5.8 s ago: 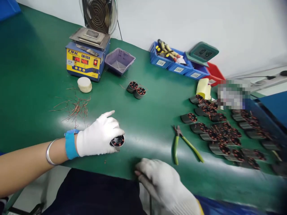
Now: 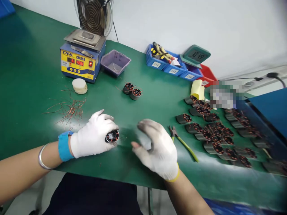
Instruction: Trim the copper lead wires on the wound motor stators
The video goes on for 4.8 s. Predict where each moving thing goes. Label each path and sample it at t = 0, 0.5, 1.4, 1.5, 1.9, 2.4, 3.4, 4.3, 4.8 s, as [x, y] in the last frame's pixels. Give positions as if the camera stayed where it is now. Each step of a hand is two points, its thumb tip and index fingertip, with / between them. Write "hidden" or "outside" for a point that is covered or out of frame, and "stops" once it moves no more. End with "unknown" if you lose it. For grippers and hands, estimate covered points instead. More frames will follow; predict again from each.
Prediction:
copper-wound motor stator: [112, 136] [108, 128] [111, 131] [111, 134] [113, 135] [114, 137] [115, 141] [119, 138] [117, 142]
left hand: [114, 141]/[116, 131] [102, 131]/[114, 112] [115, 133]/[117, 130] [114, 127]/[114, 128] [118, 143]/[112, 128] [116, 142]/[114, 135] [115, 147]/[116, 139] [123, 139]/[121, 132] [117, 145]/[121, 138]
right hand: [129, 139]/[129, 128] [134, 174]/[130, 168] [120, 139]/[122, 119] [120, 139]/[118, 121] [126, 131]/[124, 118] [123, 126]/[119, 122] [128, 153]/[126, 143] [131, 141]/[129, 144] [127, 147]/[126, 147]

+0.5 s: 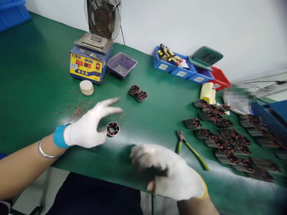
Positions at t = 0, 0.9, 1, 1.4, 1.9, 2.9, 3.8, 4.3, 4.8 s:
copper-wound motor stator: [113, 130] [116, 133] [116, 136] [118, 137] [119, 139] [119, 143] [124, 141] [122, 145] [122, 148]
left hand: [107, 132]/[119, 114] [120, 136]/[121, 132] [119, 129]/[119, 130] [122, 145]/[117, 131] [120, 144]/[118, 137] [120, 150]/[120, 141] [128, 142]/[126, 135] [122, 148]/[125, 141] [121, 153]/[126, 146]
right hand: [140, 179]/[135, 173] [125, 141]/[126, 121] [124, 141]/[123, 123] [131, 134]/[129, 121] [127, 128]/[124, 124] [133, 157]/[132, 147] [136, 145]/[133, 148] [132, 150]/[130, 150] [135, 154]/[132, 156]

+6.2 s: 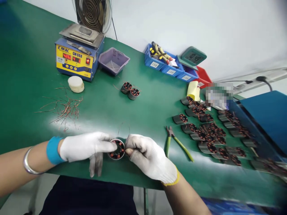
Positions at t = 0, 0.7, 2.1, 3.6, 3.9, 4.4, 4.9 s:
copper-wound motor stator: [117, 149] [109, 140] [110, 141] [111, 142] [114, 142] [115, 148] [115, 154]
left hand: [119, 144]/[119, 149] [109, 147]/[116, 128] [111, 144]/[118, 118] [115, 145]/[119, 120] [118, 141]/[117, 132] [114, 159]/[112, 156] [114, 160]/[106, 156]
right hand: [128, 149]/[132, 155] [132, 146]/[130, 139] [126, 132]/[125, 129] [124, 146]/[121, 148] [127, 144]/[126, 149] [125, 146]/[128, 149] [124, 147]/[124, 150]

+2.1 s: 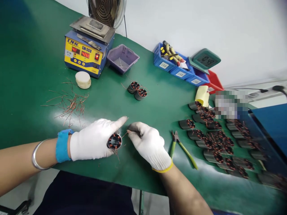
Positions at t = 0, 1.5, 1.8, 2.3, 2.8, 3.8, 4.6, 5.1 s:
copper-wound motor stator: [114, 142] [115, 142] [119, 143] [119, 150] [119, 155] [117, 143] [113, 136] [113, 139]
left hand: [114, 145]/[124, 118] [118, 145]/[124, 120] [124, 142]/[121, 133] [119, 161]/[117, 157] [118, 162]/[110, 158] [116, 151]/[114, 141] [115, 140]/[119, 127] [117, 143]/[112, 135]
right hand: [131, 133]/[129, 130] [127, 147]/[124, 149] [132, 146]/[131, 151] [130, 148]/[132, 151] [129, 148]/[127, 151] [129, 148]/[125, 148] [130, 157]/[124, 158] [132, 141]/[129, 144]

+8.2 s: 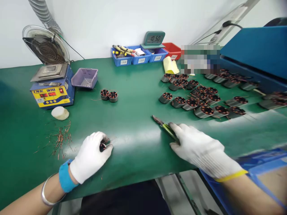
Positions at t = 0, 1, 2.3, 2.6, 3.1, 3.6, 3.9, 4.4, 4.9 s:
copper-wound motor stator: [104, 145] [105, 145] [92, 142] [98, 139] [98, 139] [103, 146] [99, 146] [103, 146] [170, 112]
green-handled wire cutters: [168, 129] [131, 161] [141, 149] [141, 149] [139, 148] [140, 149] [132, 163] [124, 164] [126, 150]
left hand: [108, 144]/[106, 145] [108, 144]/[108, 145] [89, 145]/[95, 129] [97, 136]/[98, 140] [97, 137]/[99, 139] [110, 146]/[108, 134] [102, 144]/[103, 146] [103, 142]/[105, 146] [85, 139]/[87, 128]
right hand: [173, 138]/[169, 124] [137, 180]/[124, 163] [140, 158]/[129, 142] [140, 158]/[129, 143] [140, 160]/[131, 146] [140, 164]/[134, 151] [130, 180]/[128, 168] [122, 180]/[118, 169] [127, 159]/[125, 145]

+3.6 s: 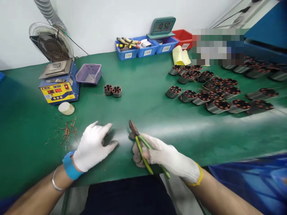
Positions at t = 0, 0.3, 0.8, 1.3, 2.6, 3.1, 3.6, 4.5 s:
copper-wound motor stator: [107, 140] [103, 140] [107, 140] [177, 107] stops
green-handled wire cutters: [143, 144] [134, 157] [128, 157] [130, 145] [127, 142] [127, 142] [146, 135] [166, 120]
left hand: [113, 140]/[111, 129] [105, 137]/[106, 140] [106, 136]/[108, 140] [88, 132]/[90, 122] unknown
right hand: [141, 157]/[136, 145] [131, 173]/[130, 162] [123, 172]/[120, 162] [130, 153]/[128, 139] [191, 113]/[210, 102] [190, 138]/[197, 116] [152, 159]/[146, 133] [162, 139]/[158, 120]

